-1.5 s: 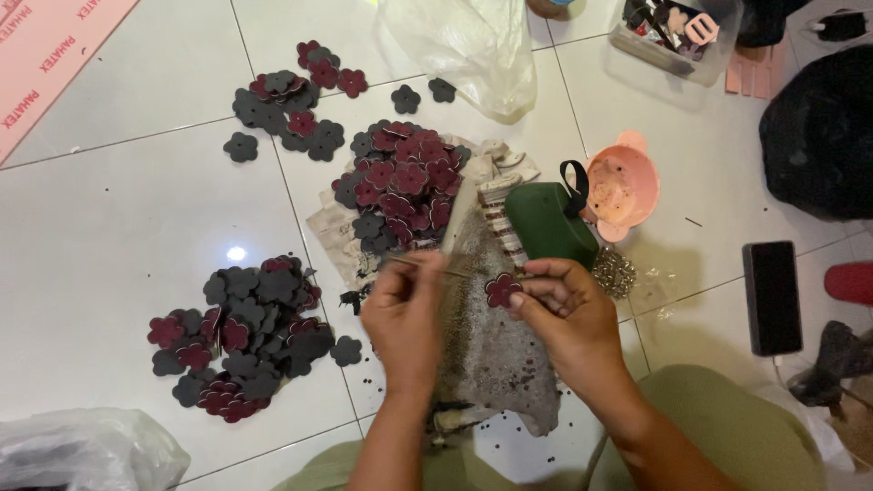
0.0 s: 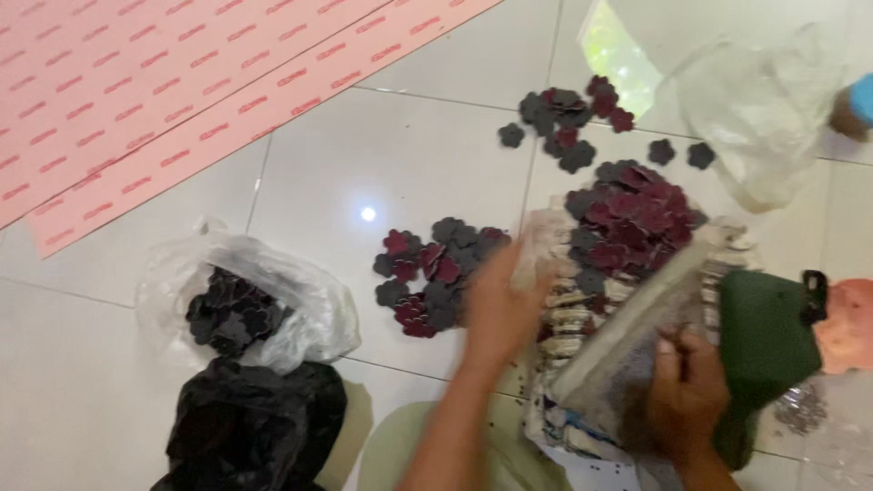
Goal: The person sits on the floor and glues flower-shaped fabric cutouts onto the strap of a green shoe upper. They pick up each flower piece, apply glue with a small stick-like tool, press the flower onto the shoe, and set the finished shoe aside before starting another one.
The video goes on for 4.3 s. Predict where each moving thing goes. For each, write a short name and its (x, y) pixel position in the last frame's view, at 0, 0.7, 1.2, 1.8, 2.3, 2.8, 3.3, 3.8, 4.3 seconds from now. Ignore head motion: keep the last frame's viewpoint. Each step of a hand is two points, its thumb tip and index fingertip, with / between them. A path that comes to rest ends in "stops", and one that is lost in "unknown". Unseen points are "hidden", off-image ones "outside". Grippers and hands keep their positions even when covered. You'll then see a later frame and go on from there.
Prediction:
left hand: (554, 265)/(526, 232) (406, 286)/(360, 240) (406, 315)/(357, 264) (406, 280)/(367, 253) (424, 256)/(383, 233) (407, 313)/(359, 270) (405, 276)/(358, 234) (534, 472)/(538, 413) outside
right hand: (668, 342)/(671, 334) (635, 355)/(631, 348) (647, 126)/(642, 100) (679, 145)/(679, 120) (676, 145)/(681, 114) (675, 99)/(667, 86) (664, 300)/(647, 286) (712, 397)/(706, 391) (654, 399)/(657, 397)

